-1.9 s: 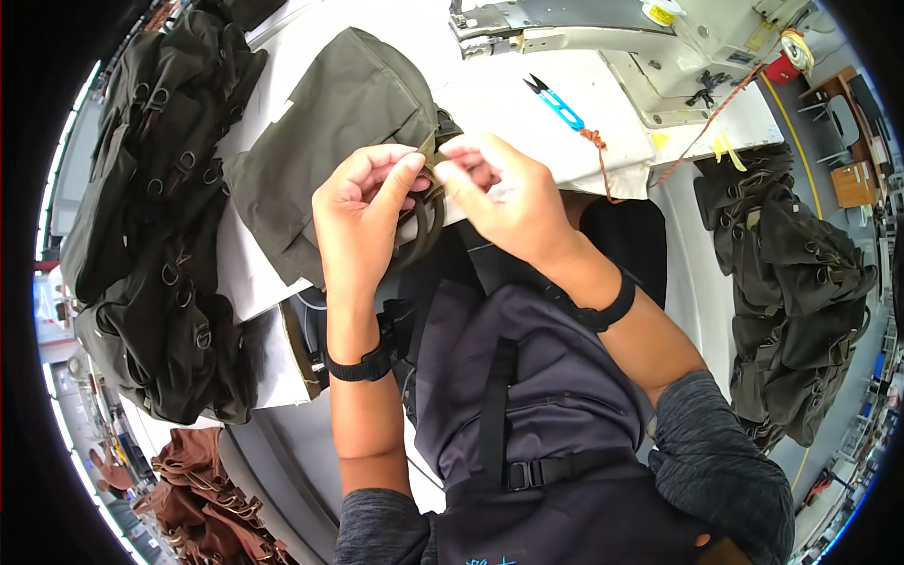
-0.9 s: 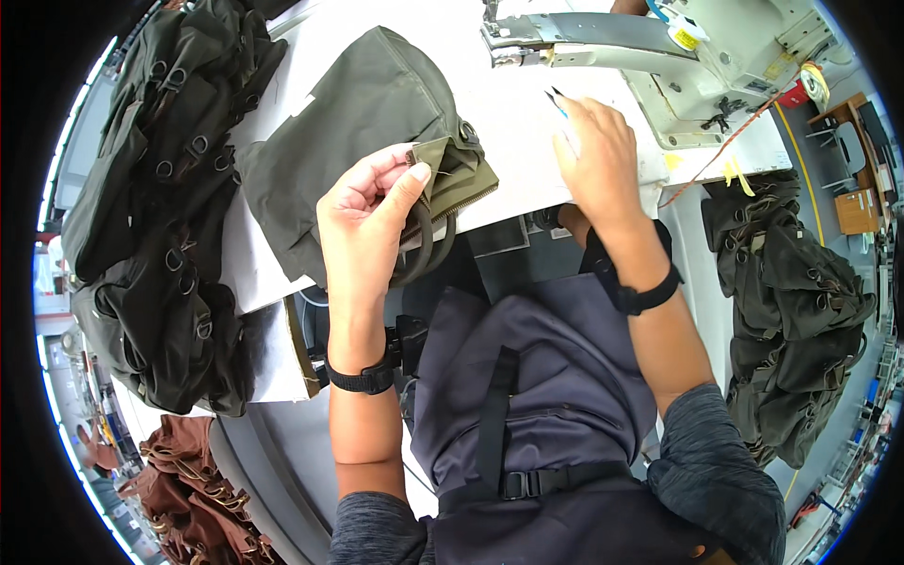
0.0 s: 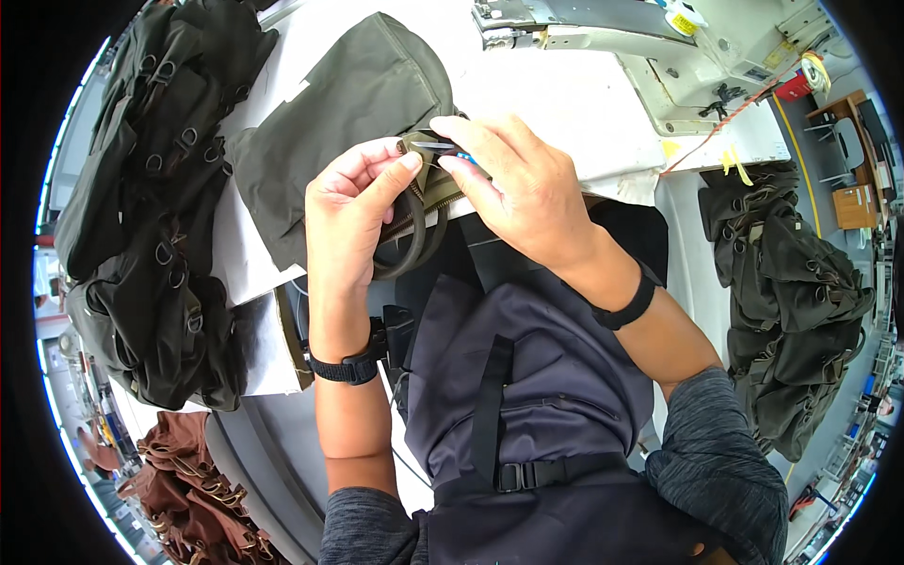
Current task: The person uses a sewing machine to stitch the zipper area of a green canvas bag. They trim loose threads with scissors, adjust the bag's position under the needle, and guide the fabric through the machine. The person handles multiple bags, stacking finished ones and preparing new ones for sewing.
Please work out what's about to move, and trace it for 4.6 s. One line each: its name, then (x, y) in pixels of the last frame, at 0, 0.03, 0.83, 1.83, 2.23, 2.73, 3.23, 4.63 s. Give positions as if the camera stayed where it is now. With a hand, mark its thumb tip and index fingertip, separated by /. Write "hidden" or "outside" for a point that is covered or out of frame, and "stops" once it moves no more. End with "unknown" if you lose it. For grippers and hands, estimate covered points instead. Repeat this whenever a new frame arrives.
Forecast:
olive green canvas bag: (346, 134) (346, 135) (349, 135) (356, 141) (355, 130) (359, 130) (358, 133) (363, 141)
blue thread snips: (460, 154) (461, 154) (448, 157) (514, 173) (528, 145) (516, 169) (523, 150) (516, 190)
left hand: (411, 159)/(407, 145) (412, 160)/(407, 146) (413, 163)/(409, 150) (427, 183)/(422, 166) (438, 164)/(431, 150) (439, 170)/(434, 157) (450, 167)/(444, 158) (447, 192)/(444, 180)
right hand: (454, 165)/(446, 125) (453, 164)/(444, 125) (451, 160)/(437, 132) (470, 164)/(478, 167) (489, 140)/(479, 155) (466, 172)/(463, 177) (491, 145)/(481, 149) (478, 193)/(477, 193)

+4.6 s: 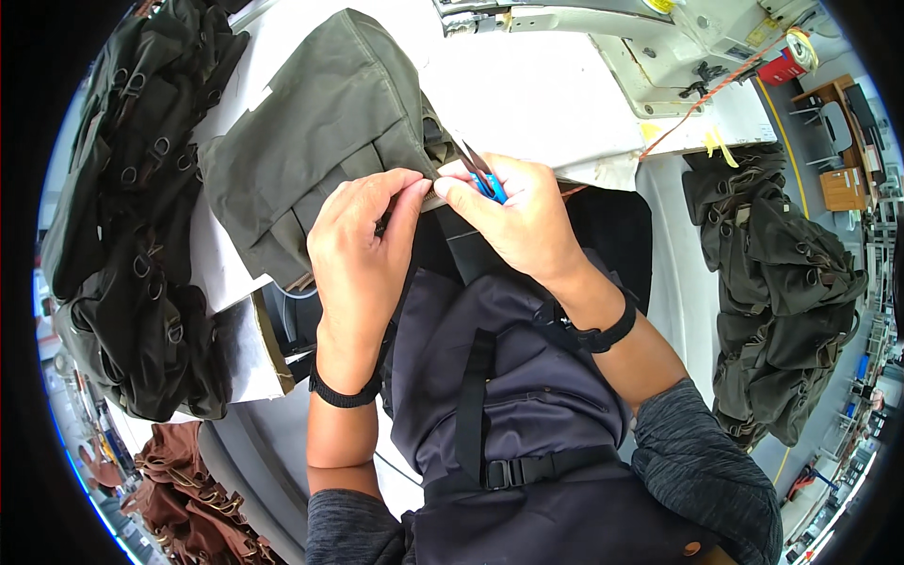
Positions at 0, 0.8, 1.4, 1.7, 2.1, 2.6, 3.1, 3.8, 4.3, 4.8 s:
blue thread snips: (483, 179) (481, 185) (481, 184) (475, 190) (471, 195) (469, 182) (470, 186) (522, 183) (483, 196) (467, 189)
left hand: (413, 186)/(409, 174) (418, 191)/(420, 181) (419, 194)/(413, 182) (410, 195)/(411, 181) (414, 192)/(414, 188) (401, 191)/(400, 190) (417, 204)/(412, 203) (412, 207)/(398, 200) (414, 192)/(408, 185) (418, 192)/(412, 186)
right hand: (445, 185)/(445, 185) (446, 190)/(448, 195) (448, 190)/(449, 186) (443, 194)/(446, 196) (442, 193)/(447, 188) (442, 186)/(441, 188) (440, 187)/(441, 188) (493, 193)/(508, 153) (476, 204)/(479, 174) (461, 200)/(464, 172)

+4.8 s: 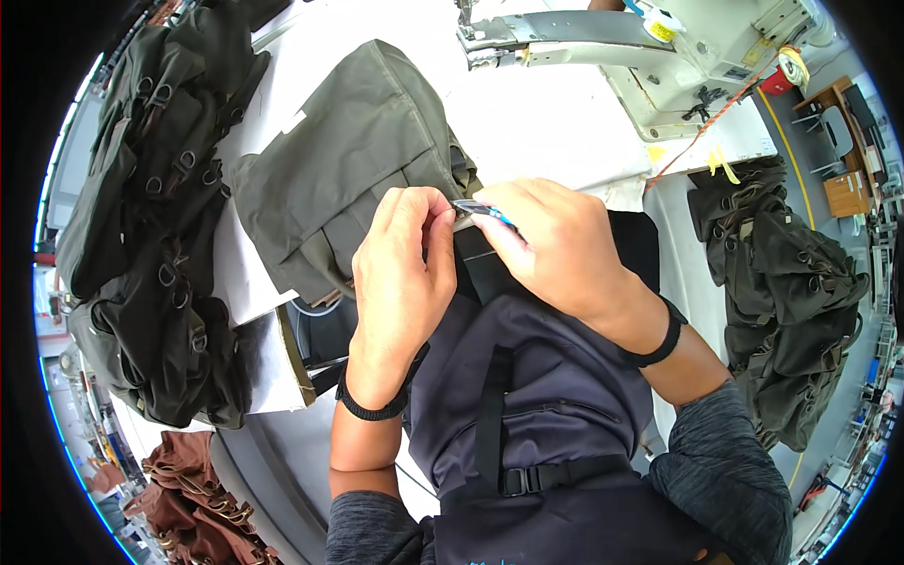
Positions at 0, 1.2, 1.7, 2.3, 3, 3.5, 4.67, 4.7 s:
olive green canvas bag: (350, 165) (345, 117) (354, 46) (337, 51) (363, 52) (373, 49) (376, 37) (377, 36)
blue thread snips: (489, 213) (562, 130) stops
left hand: (445, 216)/(440, 210) (337, 155)/(419, 194) (362, 58)/(406, 69) (351, 18)/(395, 17) (396, 32)/(422, 13) (402, 39)/(429, 27) (438, 53)/(452, 46) (436, 54)/(455, 49)
right hand: (485, 224)/(488, 197) (427, 145)/(427, 177) (411, 80)/(402, 112) (452, 107)/(437, 133) (519, 48)/(518, 28) (490, 33)/(509, 43) (470, 17)/(486, 18) (470, 19)/(487, 21)

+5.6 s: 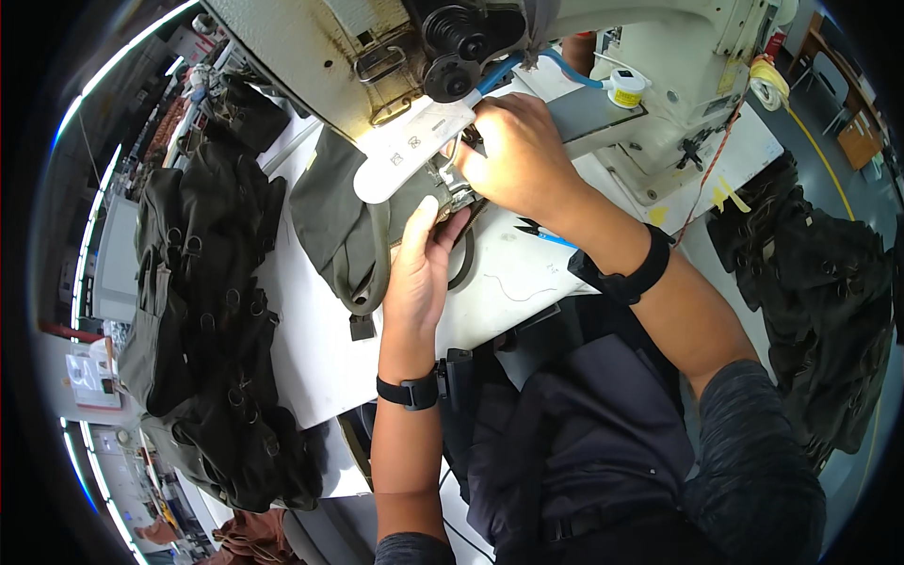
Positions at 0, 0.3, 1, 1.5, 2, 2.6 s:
olive green canvas bag: (362, 215) (372, 219) (354, 213) (347, 209) (342, 207) (353, 212)
left hand: (424, 208)/(438, 199) (482, 278)/(469, 281) (426, 231)/(437, 204) (425, 228)/(436, 203) (425, 229)/(437, 202) (425, 232)/(436, 193)
right hand: (452, 142)/(458, 126) (449, 147)/(455, 127) (476, 173)/(465, 159) (454, 180)/(460, 172) (467, 197)/(475, 191) (449, 282)/(458, 276)

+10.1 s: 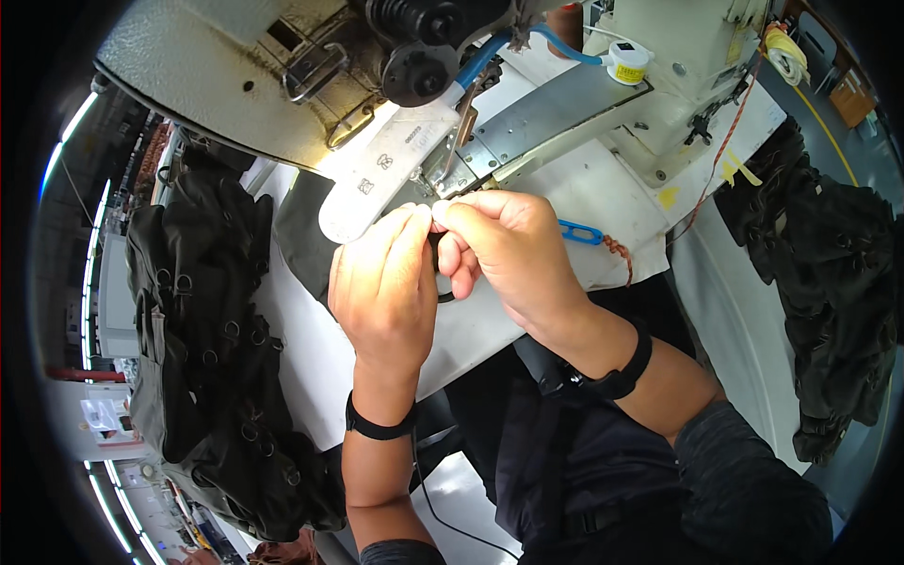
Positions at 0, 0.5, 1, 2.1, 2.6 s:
olive green canvas bag: (333, 237) (329, 239) (328, 238) (365, 262) (369, 250)
left hand: (420, 239)/(423, 214) (421, 234)/(421, 210) (419, 229)/(418, 204) (339, 217)/(345, 185) (354, 200)/(346, 192)
right hand: (444, 212)/(430, 232) (441, 209)/(427, 226) (442, 211)/(427, 228) (448, 246)/(436, 247) (376, 295)/(390, 301)

